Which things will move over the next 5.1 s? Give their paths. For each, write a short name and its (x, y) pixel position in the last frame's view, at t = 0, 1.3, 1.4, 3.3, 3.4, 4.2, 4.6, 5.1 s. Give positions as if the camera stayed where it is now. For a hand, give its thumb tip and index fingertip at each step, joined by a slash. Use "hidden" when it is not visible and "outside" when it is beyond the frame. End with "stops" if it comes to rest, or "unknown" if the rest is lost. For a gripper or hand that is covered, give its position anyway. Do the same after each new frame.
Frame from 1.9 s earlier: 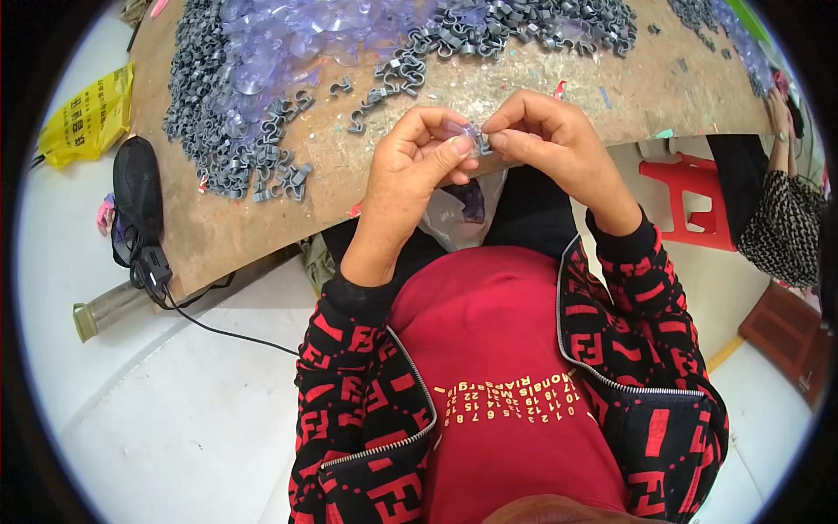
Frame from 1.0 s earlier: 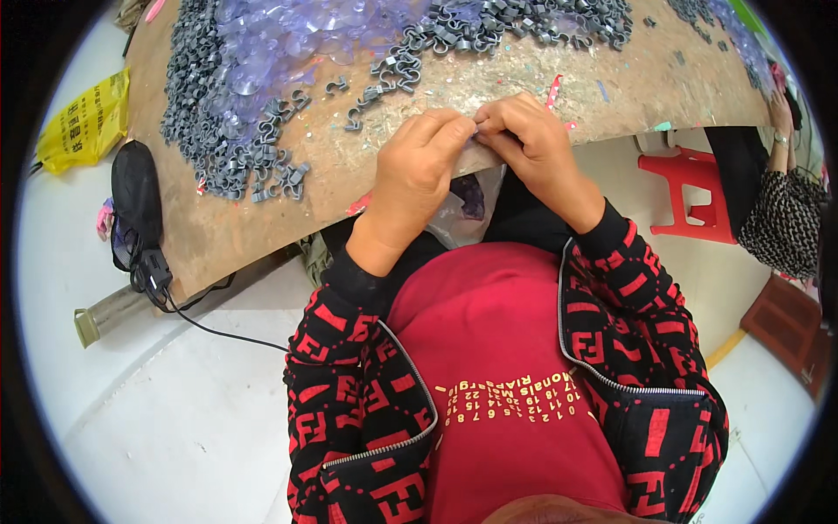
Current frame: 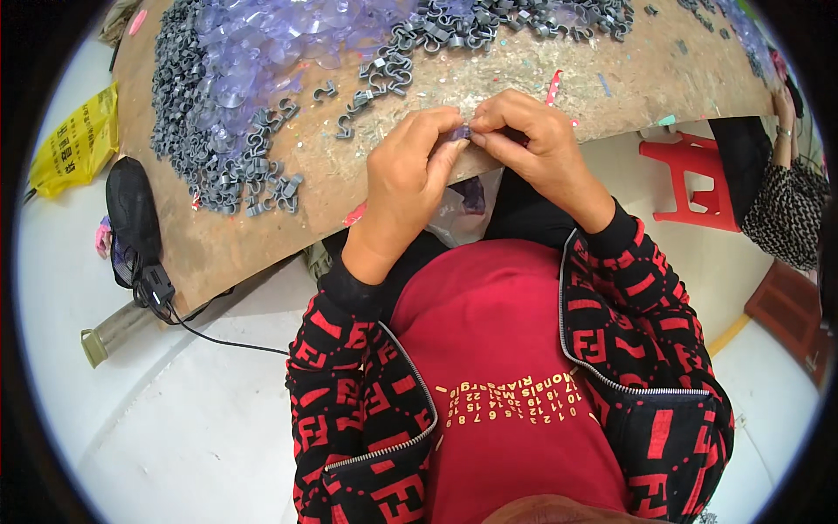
translucent purple suction cup: (457, 132) (453, 115) (453, 115) (459, 151) (458, 150) (455, 150) (461, 166) (450, 147)
gray plastic clip: hidden (476, 120) (476, 120) (473, 149) (472, 147) hidden hidden (475, 161)
left hand: (456, 144)/(456, 119) (461, 123)/(454, 105) (459, 124)/(452, 104) (447, 156)/(451, 143) (449, 157)/(452, 144) (446, 155)/(443, 125) (439, 162)/(458, 132) (453, 158)/(442, 120)
right hand: (482, 136)/(482, 126) (485, 126)/(474, 106) (486, 125)/(475, 105) (486, 149)/(484, 141) (487, 150)/(486, 141) (495, 148)/(461, 135) (492, 155)/(460, 146) (487, 164)/(476, 139)

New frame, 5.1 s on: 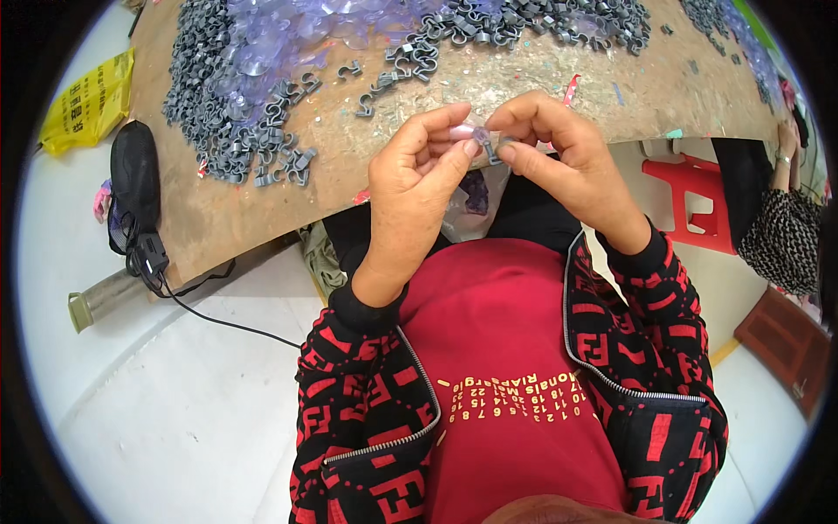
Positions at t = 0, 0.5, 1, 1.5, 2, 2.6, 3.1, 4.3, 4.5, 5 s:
translucent purple suction cup: (469, 134) (481, 145) (476, 146) (471, 148) (474, 156) (468, 143) (472, 146) (468, 128) stops
gray plastic clip: (492, 149) (493, 150) (494, 153) (496, 155) (499, 158) (497, 142) (493, 149) (483, 126) (474, 129) (473, 130)
left hand: (471, 144)/(463, 108) (468, 149)/(470, 116) (468, 144)/(452, 100) (464, 139)/(455, 114) (450, 136)/(456, 133) (467, 152)/(469, 131) (475, 165)/(481, 142) (463, 134)/(472, 120) (459, 133)/(469, 118) (465, 143)/(461, 125)
right hand: (504, 153)/(495, 128) (503, 150)/(482, 126) (506, 145)/(481, 122) (509, 142)/(483, 122) (512, 143)/(507, 132) (502, 146)/(487, 128) (514, 146)/(508, 138) (490, 131)/(487, 117) stops

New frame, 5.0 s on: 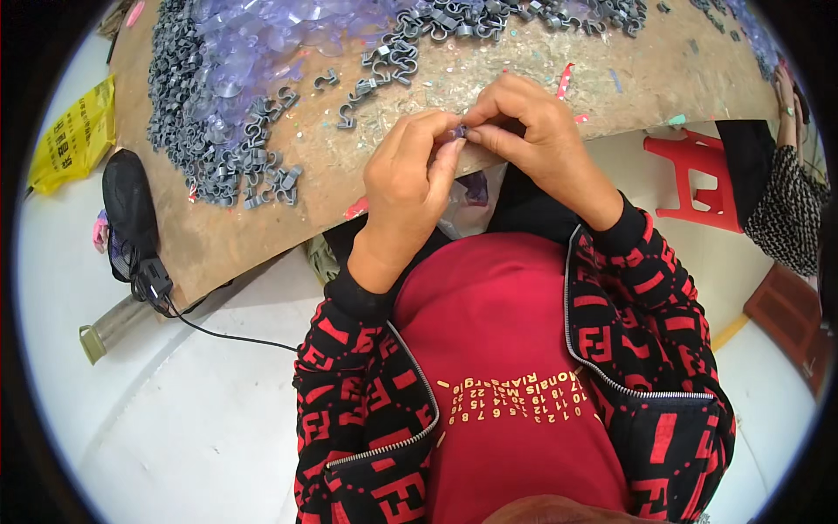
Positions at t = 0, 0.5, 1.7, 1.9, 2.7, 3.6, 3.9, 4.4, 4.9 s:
gray plastic clip: (463, 131) hidden (464, 143) (505, 223) hidden hidden hidden hidden hidden
translucent purple suction cup: hidden hidden hidden hidden hidden hidden (418, 115) (446, 125) (468, 131)
gray plastic clip: (346, 117) (346, 117) (346, 117) (346, 117) hidden (477, 112) (475, 116) (470, 119) (487, 98)
left hand: (456, 146)/(450, 128) (459, 139)/(460, 129) (456, 166)/(458, 137) (492, 228)/(503, 203) (404, 138)/(400, 131) (326, 44)/(316, 34) (396, 95)/(396, 78) (443, 139)/(433, 100) (446, 141)/(448, 114)
right hand: (478, 130)/(479, 119) (482, 131)/(484, 121) (499, 119)/(480, 97) (504, 121)/(484, 101) (448, 140)/(415, 120) (485, 119)/(475, 98) (483, 123)/(474, 104) (487, 119)/(467, 99) (493, 116)/(479, 90)

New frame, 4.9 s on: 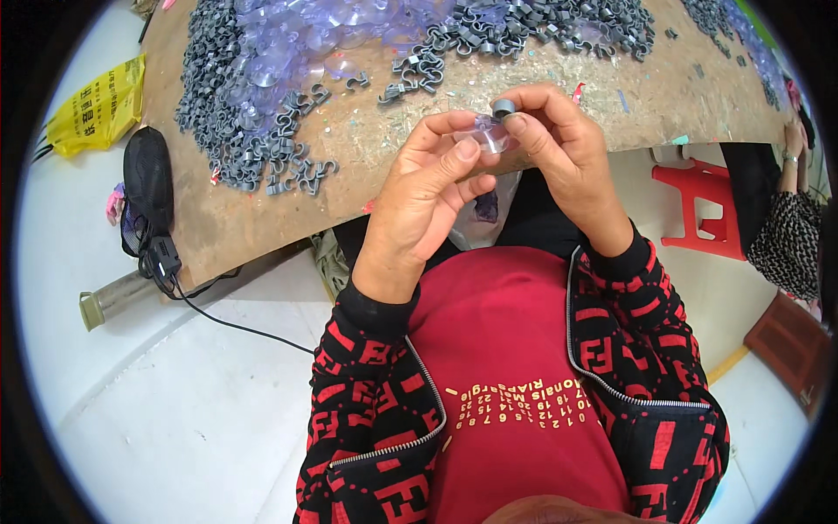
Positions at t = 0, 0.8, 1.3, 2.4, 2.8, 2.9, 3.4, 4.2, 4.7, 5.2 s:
translucent purple suction cup: (486, 136) (472, 138) (459, 138) (466, 148) (466, 147) (463, 149) (471, 144) (484, 138) (472, 139) (474, 129)
gray plastic clip: (504, 109) (507, 130) (496, 139) (494, 137) (494, 137) (491, 143) (488, 140) (489, 137) (480, 137) (482, 132)
left hand: (465, 143)/(469, 120) (476, 151)/(464, 123) (469, 150)/(458, 121) (463, 159)/(464, 138) (465, 159)/(465, 139) (465, 160)/(465, 139) (455, 162)/(471, 138) (457, 151)/(478, 122) (470, 148)/(478, 112) (474, 138)/(479, 114)
right hand: (509, 124)/(498, 100) (511, 142)/(500, 112) (502, 147)/(496, 122) (501, 144)/(496, 125) (500, 145)/(495, 129) (499, 147)/(496, 132) (495, 142)/(489, 128) (493, 140)/(495, 120) stops

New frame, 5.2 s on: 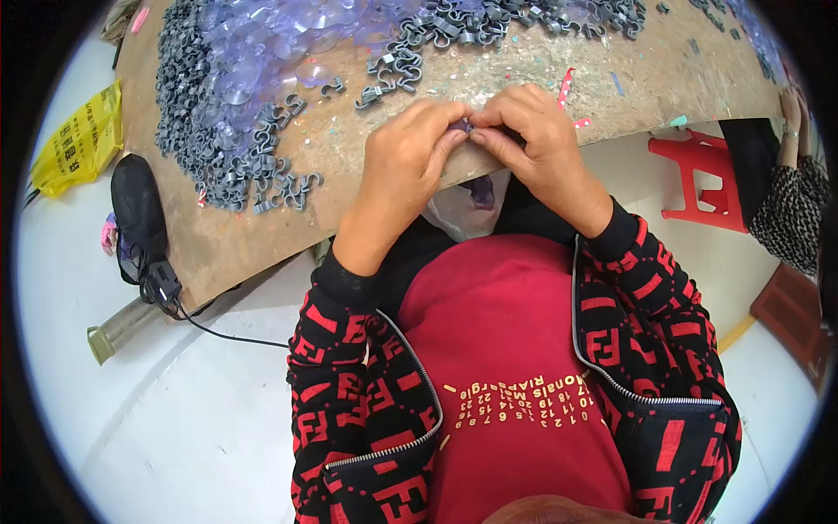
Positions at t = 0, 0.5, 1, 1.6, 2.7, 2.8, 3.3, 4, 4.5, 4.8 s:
translucent purple suction cup: hidden hidden hidden hidden hidden hidden hidden (311, 108) (334, 135) (321, 170)
left hand: (461, 135)/(464, 110) (460, 137)/(471, 111) (454, 138)/(473, 112) (462, 132)/(469, 110) (409, 178)/(411, 143) (255, 110)/(251, 84) (255, 89)/(250, 78) (281, 109)/(289, 107) (315, 145)/(319, 141) (300, 176)/(306, 168)
right hand: (480, 134)/(483, 120) (482, 139)/(491, 127) (479, 137)/(491, 126) (483, 134)/(488, 119) (513, 130)/(503, 121) (511, 130)/(502, 123) (401, 88)/(386, 76) (353, 84)/(331, 82) (438, 70)/(426, 65) (345, 90)/(333, 88)

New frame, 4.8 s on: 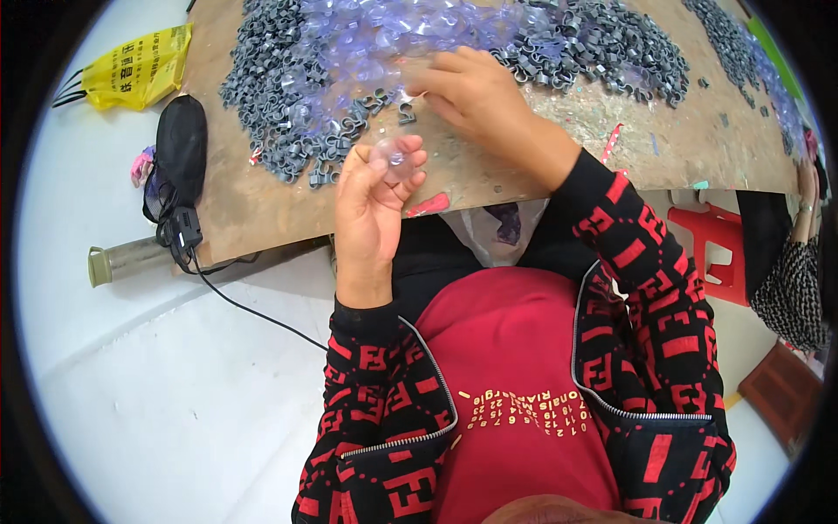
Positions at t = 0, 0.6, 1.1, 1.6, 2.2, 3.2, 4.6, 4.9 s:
translucent purple suction cup: (394, 159) (429, 152) (483, 160) (499, 166) (509, 175) (504, 179) (496, 179) (497, 180)
gray plastic clip: (407, 114) (456, 132) (505, 154) (529, 149) (540, 171) (534, 180) (523, 181) (519, 181)
left hand: (374, 158)/(379, 153) (401, 153)/(418, 151) (469, 161)/(468, 149) (480, 164)/(495, 137) (481, 169)/(506, 156) (492, 177)/(497, 158) (497, 190)/(489, 171) (492, 187)/(492, 173)
right hand: (428, 97)/(418, 92) (441, 136)/(430, 128) (510, 169)/(497, 145) (527, 158)/(514, 141) (544, 178)/(533, 162) (536, 183)/(526, 168) (527, 187)/(522, 170) (521, 187)/(516, 169)

